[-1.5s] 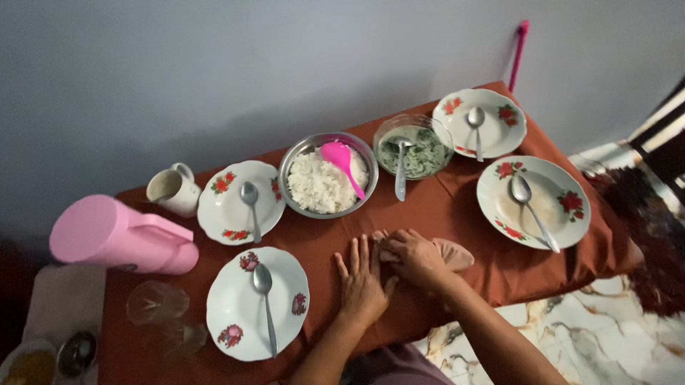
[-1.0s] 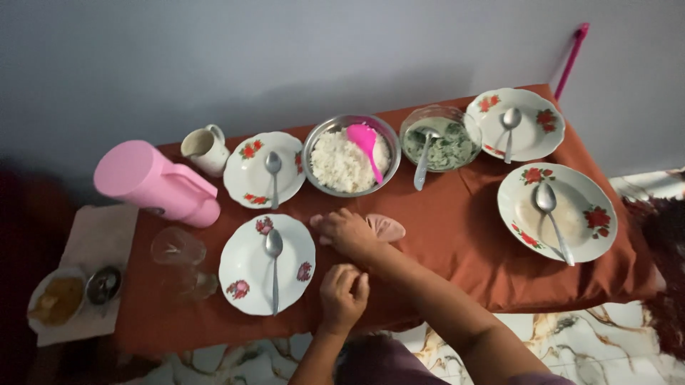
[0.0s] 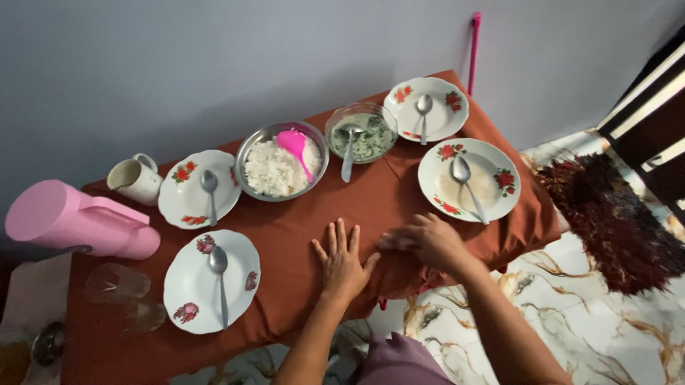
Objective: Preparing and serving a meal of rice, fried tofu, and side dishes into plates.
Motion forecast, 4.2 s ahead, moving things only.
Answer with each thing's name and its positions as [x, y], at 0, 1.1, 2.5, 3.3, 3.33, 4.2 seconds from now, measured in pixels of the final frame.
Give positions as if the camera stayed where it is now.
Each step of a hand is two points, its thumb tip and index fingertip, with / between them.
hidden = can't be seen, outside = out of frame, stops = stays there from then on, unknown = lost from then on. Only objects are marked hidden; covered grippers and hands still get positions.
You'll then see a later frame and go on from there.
dusty pink cloth: [405, 242] [389, 211] stops
left hand: [377, 257]/[354, 226] [392, 258]/[373, 224] [240, 338]/[237, 327] outside outside outside
right hand: [412, 250]/[389, 241] [474, 247]/[488, 226] [259, 349]/[246, 319] outside outside outside

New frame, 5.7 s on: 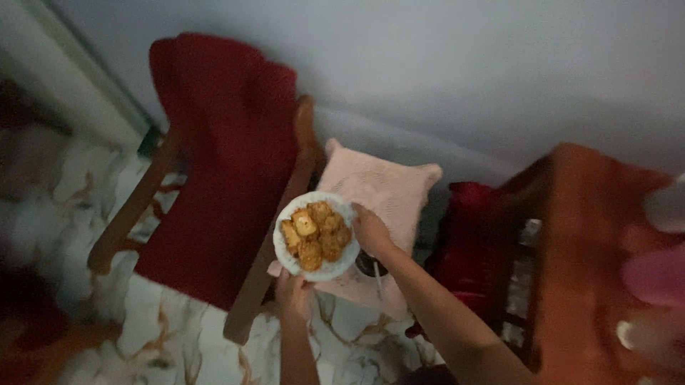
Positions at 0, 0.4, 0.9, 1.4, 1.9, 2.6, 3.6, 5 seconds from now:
plate of fried tofu: [317, 235] [397, 280] outside outside outside outside outside outside
left hand: [303, 266]/[299, 256] [360, 318]/[346, 287] outside outside outside outside outside outside
right hand: [354, 219]/[355, 204] [480, 286]/[471, 261] outside outside outside outside outside outside

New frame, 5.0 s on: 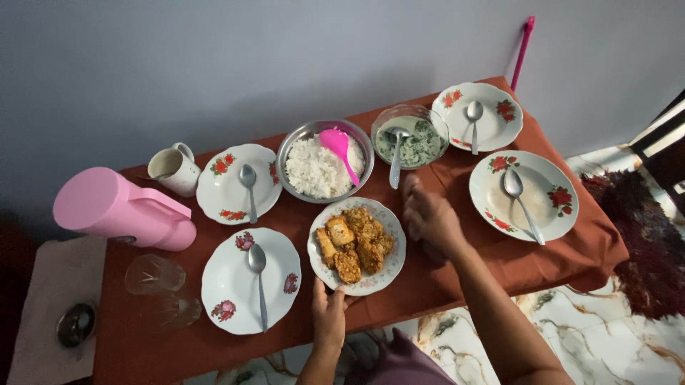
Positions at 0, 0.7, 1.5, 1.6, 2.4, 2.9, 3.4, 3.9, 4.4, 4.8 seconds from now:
dusty pink cloth: [422, 219] [412, 223] [413, 225] [415, 227] [422, 253] [422, 248] [422, 251] [438, 232] stops
left hand: [341, 286]/[327, 265] [330, 282]/[315, 261] [333, 280]/[320, 260] [335, 279]/[321, 259] [331, 284]/[316, 263] [331, 295]/[303, 280] [325, 330]/[322, 320] outside outside outside
right hand: [407, 208]/[406, 202] [406, 211]/[392, 198] [401, 213]/[392, 203] [405, 218]/[398, 206] [418, 246]/[410, 234] [424, 248]/[416, 243] [415, 268]/[406, 256] outside outside outside

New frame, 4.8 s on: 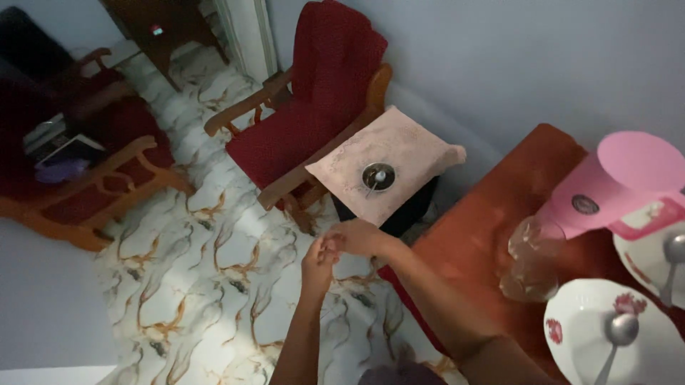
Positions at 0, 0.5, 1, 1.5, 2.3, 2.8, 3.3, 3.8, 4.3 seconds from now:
small steel bowl of dark sauce: [378, 176] [378, 176] [366, 166] [367, 173] [373, 122] [400, 145] [467, 214] [589, 344] outside
metal sauce spoon: [378, 182] [378, 182] [364, 173] [364, 181] [372, 135] [402, 163] [465, 235] [573, 364] outside
left hand: [331, 248]/[323, 233] [346, 175]/[340, 166] [344, 151]/[342, 153] [353, 150]/[358, 158] [349, 110]/[357, 112] [364, 131]/[384, 126] [430, 195]/[455, 192] [566, 316]/[590, 312] outside
right hand: [332, 247]/[327, 241] [353, 163]/[351, 165] [378, 163]/[380, 165] [378, 159]/[377, 168] [398, 103]/[391, 107] [439, 115]/[419, 118] [531, 200]/[507, 192] outside/[659, 350] outside

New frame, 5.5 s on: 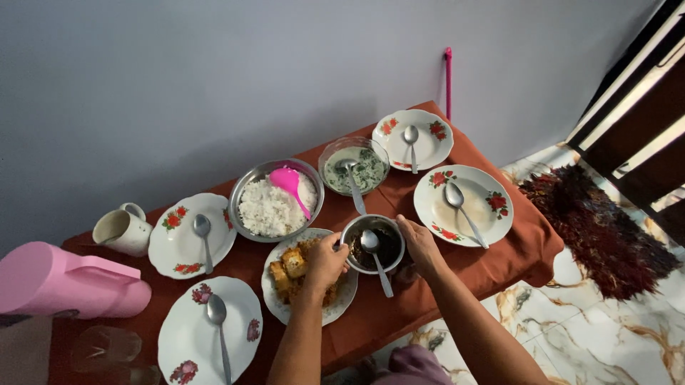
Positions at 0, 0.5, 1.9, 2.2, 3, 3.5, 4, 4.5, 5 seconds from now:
dusty pink cloth: [408, 269] [408, 269] [391, 278] [405, 279] [413, 265] stops
small steel bowl of dark sauce: [372, 244] [373, 246] [375, 226] [374, 226] [371, 221] stops
metal sauce spoon: [376, 259] [373, 261] [375, 240] [376, 241] [381, 239] [376, 231] [375, 217] [375, 218] [380, 210]
left hand: [346, 244]/[347, 234] [345, 243]/[347, 235] [348, 226]/[344, 227] [354, 230]/[343, 228] [376, 249]/[345, 226] [378, 254]/[342, 224] [386, 250]/[339, 224] [383, 248]/[339, 223] [380, 250]/[339, 224]
right hand: [400, 217]/[388, 226] [378, 211]/[375, 201] [410, 277]/[390, 269] [411, 254]/[397, 248] [372, 226]/[367, 222] [392, 262]/[374, 259] [387, 222]/[382, 218] [386, 222]/[382, 216] [394, 203]/[390, 205]

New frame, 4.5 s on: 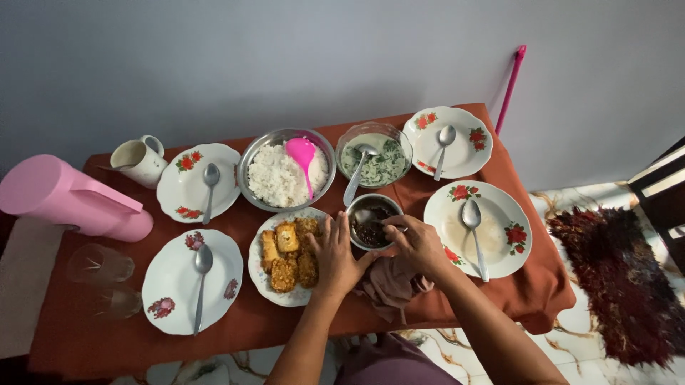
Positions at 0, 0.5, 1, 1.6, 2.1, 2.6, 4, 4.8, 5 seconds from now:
metal sauce spoon: [378, 220] [387, 213] [396, 211] [398, 213] [384, 221] [381, 220] [388, 221] stops
right hand: [388, 228]/[386, 220] [403, 210]/[399, 210] [409, 203]/[405, 204] [414, 201]/[410, 204] [408, 217]/[399, 213] [396, 218]/[392, 214] [401, 222]/[398, 216] [404, 218]/[402, 213] [403, 215]/[399, 212]

